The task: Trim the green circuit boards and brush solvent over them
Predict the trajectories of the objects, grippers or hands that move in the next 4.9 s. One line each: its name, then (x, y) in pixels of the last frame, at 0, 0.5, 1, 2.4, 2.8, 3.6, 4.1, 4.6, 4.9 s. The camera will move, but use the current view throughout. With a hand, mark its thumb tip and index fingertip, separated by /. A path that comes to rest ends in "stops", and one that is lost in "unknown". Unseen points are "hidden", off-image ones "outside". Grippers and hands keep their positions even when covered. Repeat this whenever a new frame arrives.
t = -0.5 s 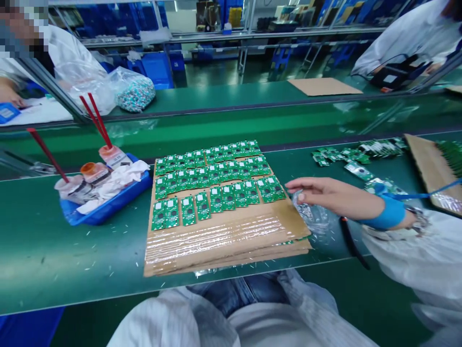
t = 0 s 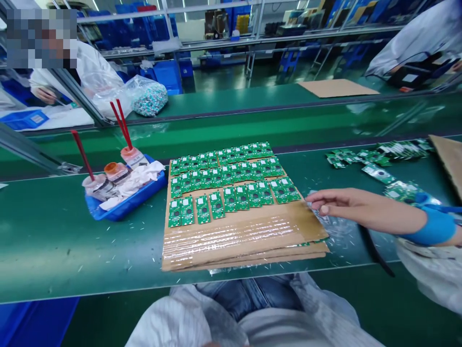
long red paintbrush: (83, 156) (83, 156) (69, 157) (22, 138) (38, 125) (72, 130) (132, 168) (205, 149) (215, 159)
right hand: (315, 207)/(300, 202) (236, 206)/(232, 208) (73, 159)/(82, 171) (43, 142)/(51, 153) (53, 128)/(61, 141) (91, 131)/(93, 141) (133, 180)/(142, 181) (195, 159)/(199, 171) (209, 166)/(212, 178)

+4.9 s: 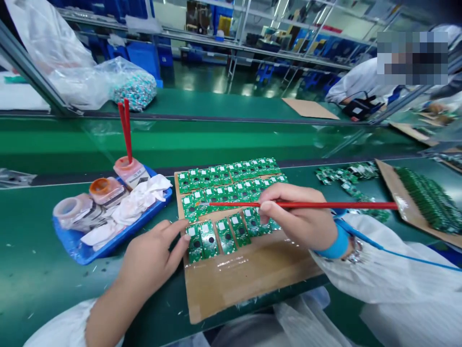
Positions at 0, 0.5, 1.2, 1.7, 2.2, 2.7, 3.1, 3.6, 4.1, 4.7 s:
long red paintbrush: (296, 204) (274, 216) (273, 232) (285, 217) (289, 229) (299, 219) (299, 231) (303, 232) (312, 225) (315, 232)
left hand: (186, 234)/(189, 225) (190, 237)/(192, 225) (191, 238)/(190, 226) (198, 240)/(195, 224) (210, 238)/(204, 218) (217, 238)/(210, 216) (224, 235)/(217, 215) (225, 235)/(218, 215) (225, 234)/(217, 215) (233, 231)/(225, 213)
right hand: (260, 200)/(264, 215) (242, 211)/(244, 220) (244, 224)/(243, 235) (258, 211)/(259, 220) (254, 217)/(255, 226) (268, 210)/(269, 219) (265, 219)/(263, 226) (266, 220)/(264, 228) (282, 214)/(280, 222) (283, 222)/(278, 225)

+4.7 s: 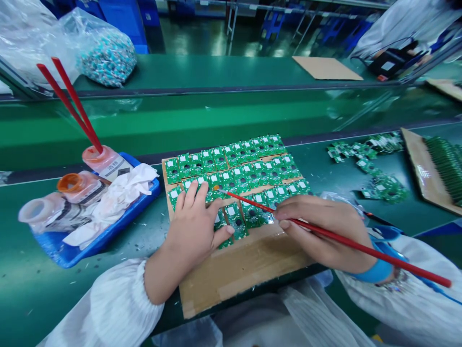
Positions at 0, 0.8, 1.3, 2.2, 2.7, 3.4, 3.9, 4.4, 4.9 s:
long red paintbrush: (326, 233) (349, 228) (342, 231) (349, 215) (372, 226) (398, 225) (364, 206) (388, 210) (382, 193)
left hand: (229, 223)/(220, 202) (230, 222)/(220, 201) (246, 219)/(233, 198) (254, 216)/(242, 194) (252, 214)/(242, 193) (255, 216)/(242, 194) (266, 208)/(251, 188) stops
right hand: (286, 218)/(278, 223) (307, 215)/(301, 221) (302, 216)/(294, 222) (313, 202)/(305, 208) (326, 212)/(315, 218) (340, 208)/(333, 213) (328, 194)/(317, 200) (342, 199)/(334, 204) (334, 184)/(333, 192)

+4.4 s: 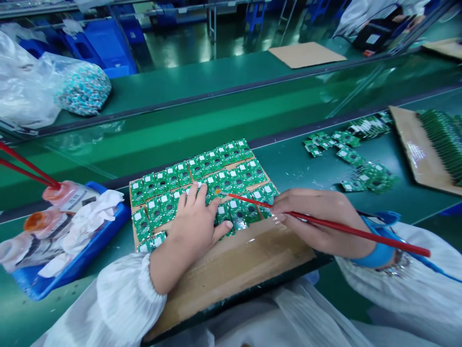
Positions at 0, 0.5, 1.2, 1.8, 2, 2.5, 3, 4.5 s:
long red paintbrush: (319, 222) (312, 205) (321, 197) (340, 214) (356, 213) (363, 188) (338, 176) (355, 184)
left hand: (229, 220)/(220, 199) (229, 221)/(219, 200) (238, 217)/(227, 196) (240, 217)/(229, 196) (240, 217)/(229, 196) (240, 217)/(229, 195) (238, 218)/(228, 196) (246, 214)/(234, 193)
right hand: (282, 211)/(273, 218) (272, 198)/(272, 206) (279, 187)/(280, 199) (289, 199)/(290, 212) (293, 197)/(292, 210) (308, 174)/(305, 198) (299, 165)/(300, 192) (310, 168)/(306, 194)

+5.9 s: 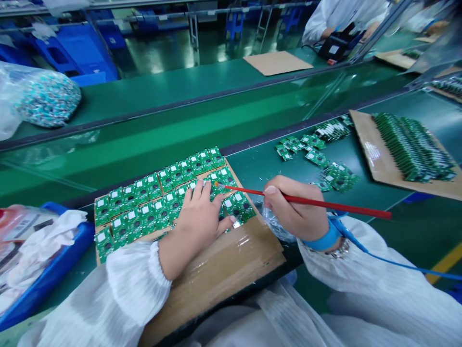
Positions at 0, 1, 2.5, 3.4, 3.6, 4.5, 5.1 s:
long red paintbrush: (302, 200) (312, 199) (320, 201) (349, 201) (350, 189) outside outside
left hand: (233, 216)/(223, 195) (232, 216)/(222, 195) (243, 206)/(230, 188) (242, 209)/(232, 189) (223, 231)/(217, 203) outside outside
right hand: (267, 187)/(270, 207) (277, 190)/(278, 201) (286, 190)/(288, 202) (308, 187)/(309, 201) (322, 176)/(325, 190) outside outside

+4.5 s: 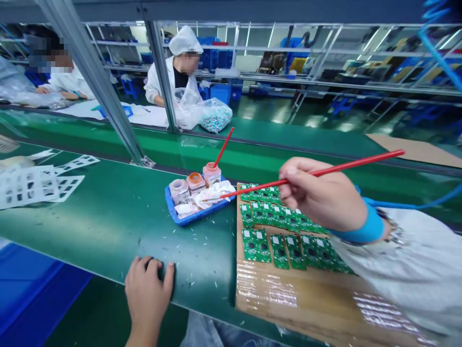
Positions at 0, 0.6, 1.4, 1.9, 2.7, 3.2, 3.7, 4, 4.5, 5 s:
long red paintbrush: (302, 176) (188, 166) (199, 147) (198, 147) outside outside outside outside outside outside
left hand: (167, 262)/(161, 267) (156, 262)/(158, 255) (153, 262)/(158, 255) (152, 261)/(157, 255) unknown
right hand: (278, 170)/(284, 179) (180, 171)/(184, 176) (188, 155)/(195, 162) (185, 152)/(190, 160) outside outside outside outside outside outside

